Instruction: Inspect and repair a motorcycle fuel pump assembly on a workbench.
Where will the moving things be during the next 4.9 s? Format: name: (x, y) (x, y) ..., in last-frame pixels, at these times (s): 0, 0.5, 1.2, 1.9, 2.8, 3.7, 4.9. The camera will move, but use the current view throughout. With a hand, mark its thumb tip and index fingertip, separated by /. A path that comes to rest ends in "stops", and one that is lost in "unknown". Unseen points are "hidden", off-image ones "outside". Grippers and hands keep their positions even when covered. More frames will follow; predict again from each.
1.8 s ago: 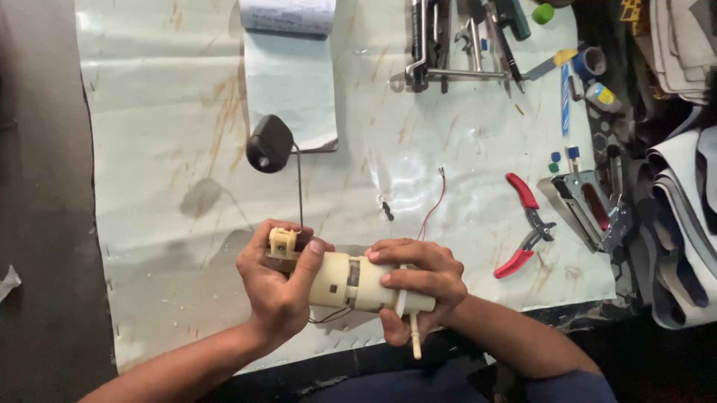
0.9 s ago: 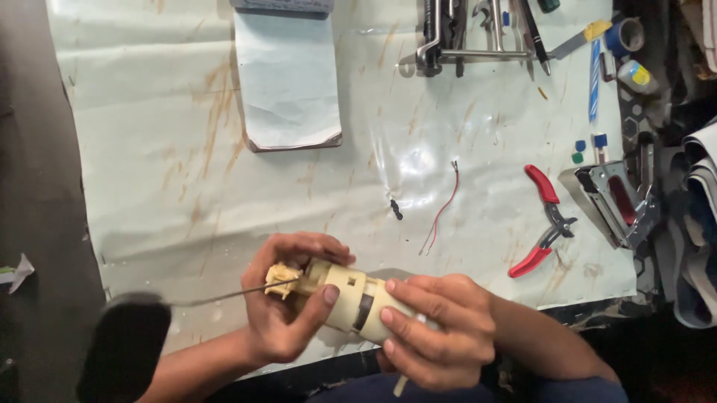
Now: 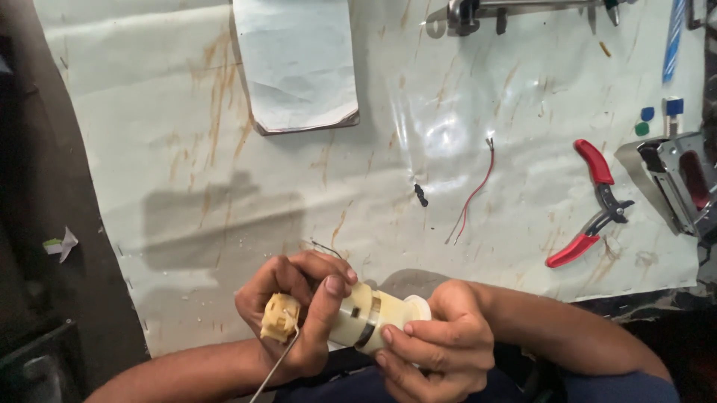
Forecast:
cream plastic fuel pump assembly with float arm: (361, 319) (360, 294) (356, 298) (358, 319) (374, 243) (379, 294) (380, 267)
left hand: (332, 273)/(311, 299) (324, 266)/(307, 248) (340, 300)/(330, 266) (340, 323)/(347, 285) (315, 262)/(294, 175) (365, 339)/(344, 284) (383, 315)/(356, 239)
right hand: (393, 343)/(387, 357) (405, 331)/(408, 304) (419, 301)/(401, 274) (416, 338)/(410, 305) (440, 233)/(420, 210) (425, 288)/(413, 262) (434, 243)/(414, 230)

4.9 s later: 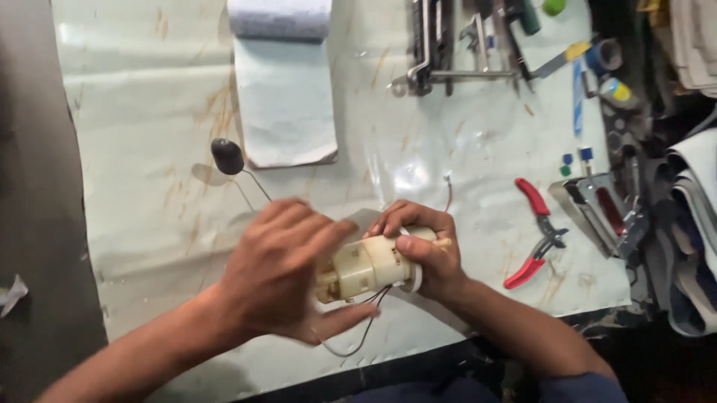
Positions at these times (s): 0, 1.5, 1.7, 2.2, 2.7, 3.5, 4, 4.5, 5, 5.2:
cream plastic fuel pump assembly with float arm: (363, 266) (341, 243) (318, 240) (303, 260) (301, 274) (316, 272) (320, 272) (329, 268) stops
short red wire with metal terminals: (450, 198) (450, 198) (450, 198) (450, 198) (443, 201) (433, 205) (389, 309) (302, 326) hidden hidden
left hand: (368, 304)/(344, 240) (362, 283)/(343, 205) (335, 274)/(320, 205) (304, 291)/(313, 224) (325, 326)/(333, 264) (336, 314)/(330, 229) (311, 319)/(334, 231) (317, 317)/(328, 235) (323, 320)/(323, 231) (321, 318)/(332, 236)
right hand: (406, 246)/(389, 238) (408, 235)/(373, 224) (378, 279)/(349, 227) (434, 214)/(439, 204) (454, 196)/(463, 191) (445, 208)/(457, 206) (420, 303)/(410, 289) (363, 312)/(346, 306) (360, 313)/(337, 305) (354, 312)/(336, 301)

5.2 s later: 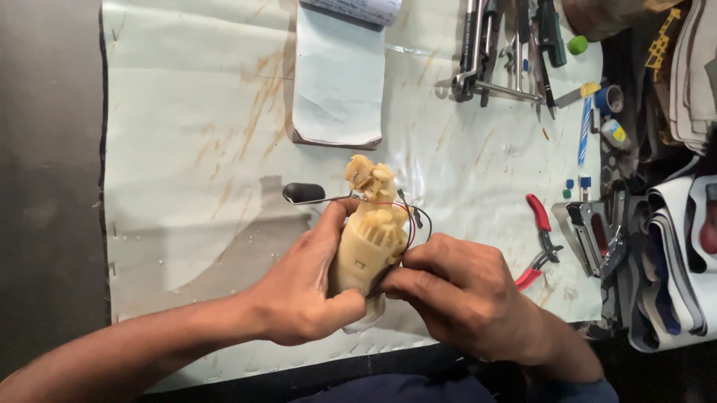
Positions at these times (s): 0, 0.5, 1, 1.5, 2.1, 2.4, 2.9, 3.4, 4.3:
cream plastic fuel pump assembly with float arm: (369, 244) (369, 241) (368, 246) (368, 246) (368, 254) (369, 249) (368, 252) (363, 261) (366, 271)
left hand: (362, 295)/(368, 215) (358, 289)/(372, 211) (355, 291)/(370, 209) (358, 292)/(361, 204) (356, 300)/(373, 214) (350, 294)/(372, 216) (361, 299)/(371, 212) (374, 300)/(382, 235) (376, 312)/(389, 250)
right hand: (393, 291)/(386, 278) (401, 290)/(389, 274) (404, 301)/(382, 279) (391, 308)/(377, 286) (379, 315)/(376, 299) (389, 311)/(379, 294) (392, 315)/(393, 290) (419, 285)/(427, 268) (418, 292)/(420, 275)

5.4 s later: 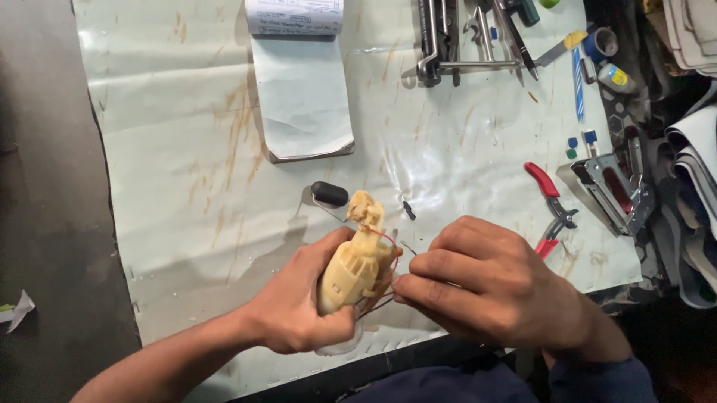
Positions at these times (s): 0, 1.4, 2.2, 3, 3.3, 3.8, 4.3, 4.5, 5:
cream plastic fuel pump assembly with float arm: (353, 272) (354, 281) (344, 272) (344, 268) (348, 256) (354, 261) (349, 254) (348, 247) (343, 245)
short red wire with metal terminals: (378, 306) hidden (390, 268) (406, 298) (405, 287) (415, 254) (393, 255) (387, 254) (385, 252)
left hand: (349, 313)/(380, 254) (362, 327)/(372, 260) (349, 323)/(373, 247) (354, 298)/(350, 243) (352, 288)/(327, 252) (352, 300)/(339, 214) (345, 294)/(342, 217) (346, 285)/(333, 207) (347, 286)/(331, 204)
right hand: (409, 297)/(401, 281) (379, 297)/(384, 264) (416, 281)/(407, 230) (393, 279)/(407, 253) (390, 264)/(399, 243) (381, 243)/(387, 227) (390, 231)/(387, 212) (394, 235)/(391, 205) (403, 239)/(396, 202)

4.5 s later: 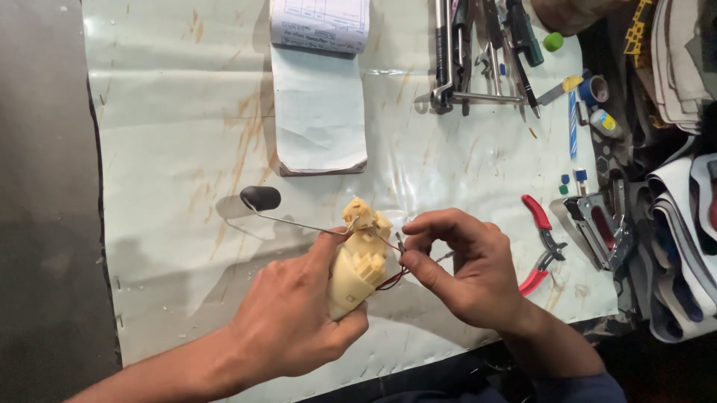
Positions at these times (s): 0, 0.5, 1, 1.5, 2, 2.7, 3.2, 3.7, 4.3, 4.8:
short red wire with metal terminals: (397, 278) (397, 277) (408, 265) (395, 269) (400, 265) (401, 291) (397, 285) stops
left hand: (354, 308)/(343, 226) (356, 308)/(342, 223) (356, 300)/(335, 224) (358, 297)/(335, 224) (360, 300)/(337, 223) (368, 311)/(355, 251) (367, 301)/(344, 236) (365, 302)/(341, 233) (365, 306)/(343, 232) (364, 313)/(343, 240)
right hand: (406, 260)/(406, 230) (417, 264)/(411, 227) (428, 252)/(418, 243) (408, 254)/(412, 241) (417, 248)/(423, 233) (413, 270)/(415, 254) (411, 266)/(410, 269) (403, 250)/(415, 243) (403, 256)/(413, 243) (398, 261)/(412, 259)

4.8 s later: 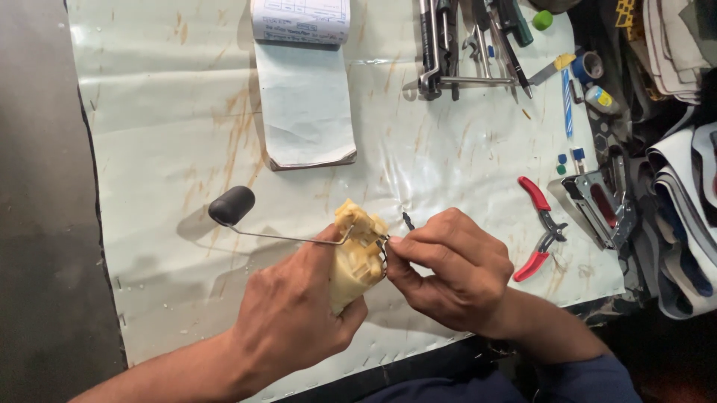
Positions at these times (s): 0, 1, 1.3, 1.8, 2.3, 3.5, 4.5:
cream plastic fuel pump assembly with float arm: (356, 262) (359, 271) (359, 272) (357, 272) (362, 278) (363, 280) (365, 284)
short red wire with metal terminals: (384, 269) (388, 286) (390, 283) (385, 279) (396, 283) (394, 286) hidden
left hand: (356, 299)/(332, 227) (360, 312)/(342, 238) (357, 315)/(344, 232) (352, 311)/(336, 236) (354, 319)/(337, 235) (353, 320)/(340, 237) (351, 323)/(334, 249)
right hand: (384, 244)/(397, 240) (389, 254)/(396, 237) (388, 249)/(397, 237) (397, 261)/(387, 242) (396, 265)/(394, 247) (398, 257)/(404, 252) (387, 261)/(397, 258)

